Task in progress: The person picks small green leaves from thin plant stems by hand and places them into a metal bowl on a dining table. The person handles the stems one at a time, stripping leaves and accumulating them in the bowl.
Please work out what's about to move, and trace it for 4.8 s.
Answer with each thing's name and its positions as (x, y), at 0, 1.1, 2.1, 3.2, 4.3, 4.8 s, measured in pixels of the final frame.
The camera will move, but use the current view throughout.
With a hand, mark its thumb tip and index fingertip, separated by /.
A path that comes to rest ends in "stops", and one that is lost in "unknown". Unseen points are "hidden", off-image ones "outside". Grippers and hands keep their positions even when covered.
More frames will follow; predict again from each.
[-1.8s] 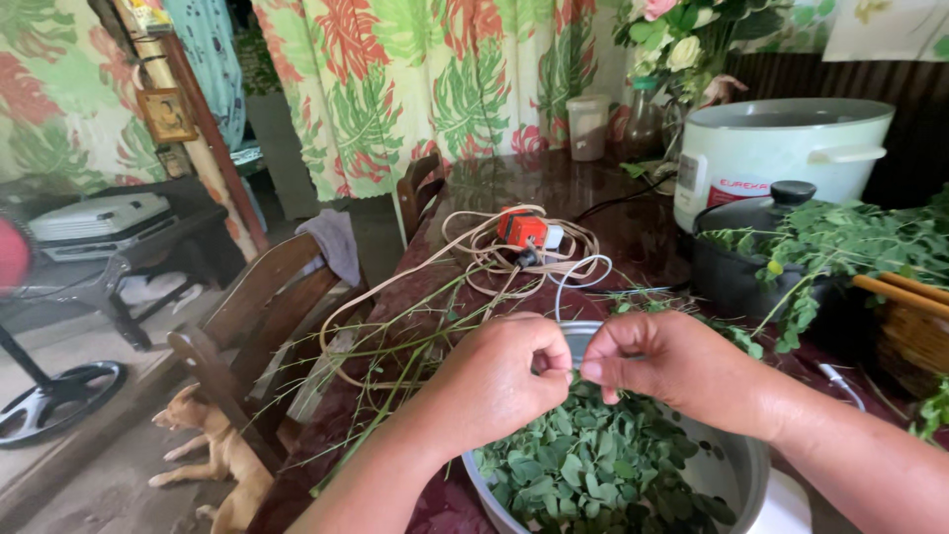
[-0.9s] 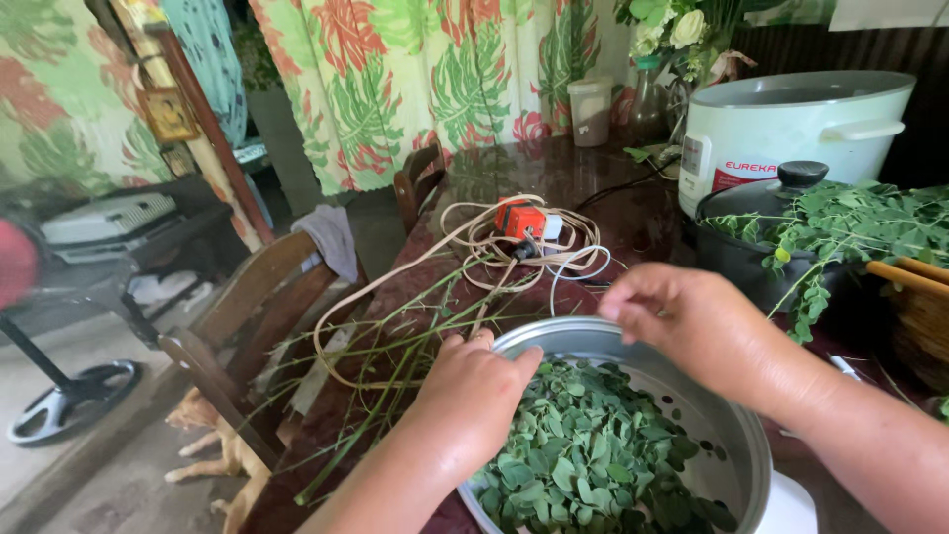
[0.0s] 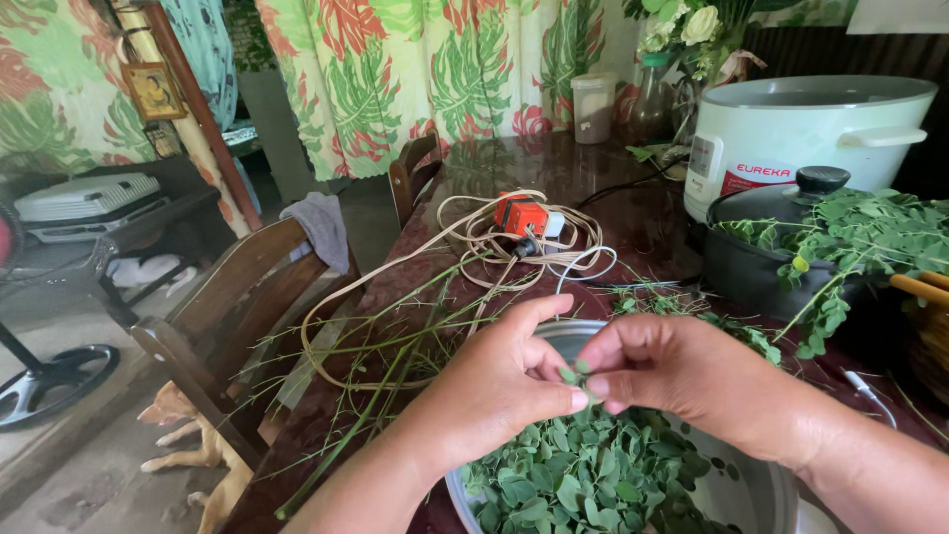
small green leaf sprig: (575, 372) (581, 349) (575, 356) hidden hidden hidden
left hand: (578, 399)/(566, 306) (563, 364)/(559, 363) (550, 366)/(541, 366) (565, 465)/(595, 420) (566, 401)/(562, 374) (569, 363)/(562, 365)
right hand: (601, 391)/(580, 374) (592, 357)/(573, 352) (616, 357)/(611, 345) (673, 291)/(682, 289) (634, 332)/(622, 311) (613, 347)/(580, 342)

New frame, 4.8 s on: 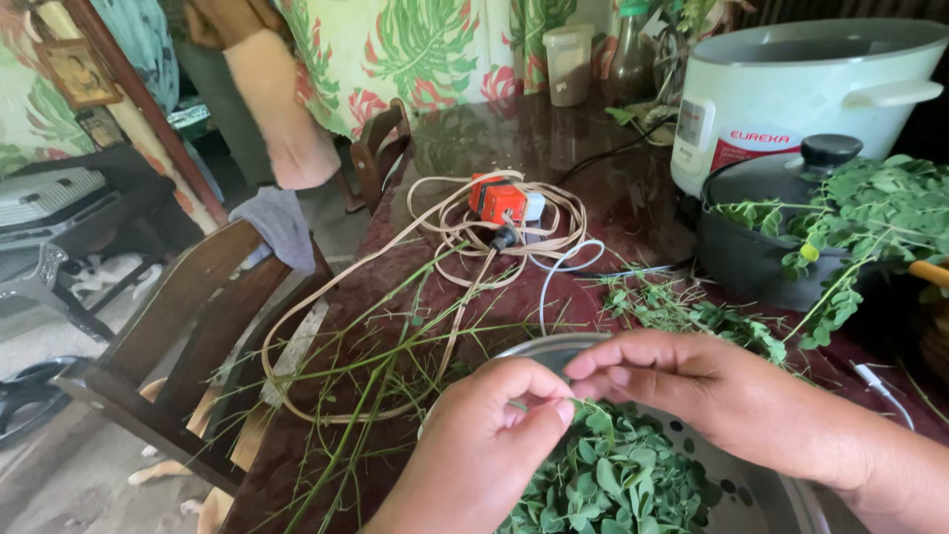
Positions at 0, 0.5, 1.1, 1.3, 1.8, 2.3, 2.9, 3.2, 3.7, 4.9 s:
small green leaf sprig: (596, 417) (581, 405) (588, 450) (598, 382) (602, 405) (581, 398) (585, 390) (588, 402) (582, 392) hidden
left hand: (566, 411)/(558, 411) (539, 386)/(554, 388) (563, 420)/(587, 411) (569, 394)/(568, 385) (570, 402)/(558, 394) (569, 404)/(558, 403) (569, 408)/(556, 386) (578, 415)/(565, 401) (552, 407)/(546, 403) (563, 446)/(544, 441)
right hand: (616, 386)/(577, 377) (613, 414)/(569, 339) (603, 429)/(586, 425) (615, 363)/(606, 360) (606, 381)/(595, 388) (593, 413)/(593, 399) (615, 399)/(611, 388) (606, 411)/(603, 398) (612, 406)/(601, 379) (650, 337)/(637, 306)

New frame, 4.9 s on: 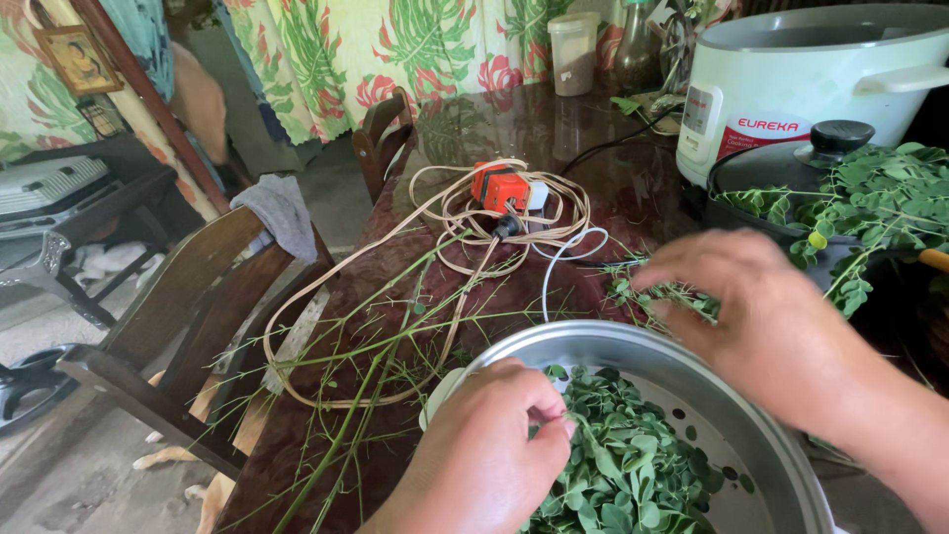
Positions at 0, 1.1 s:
right hand: (655, 321)/(642, 291) (611, 411)/(601, 402)

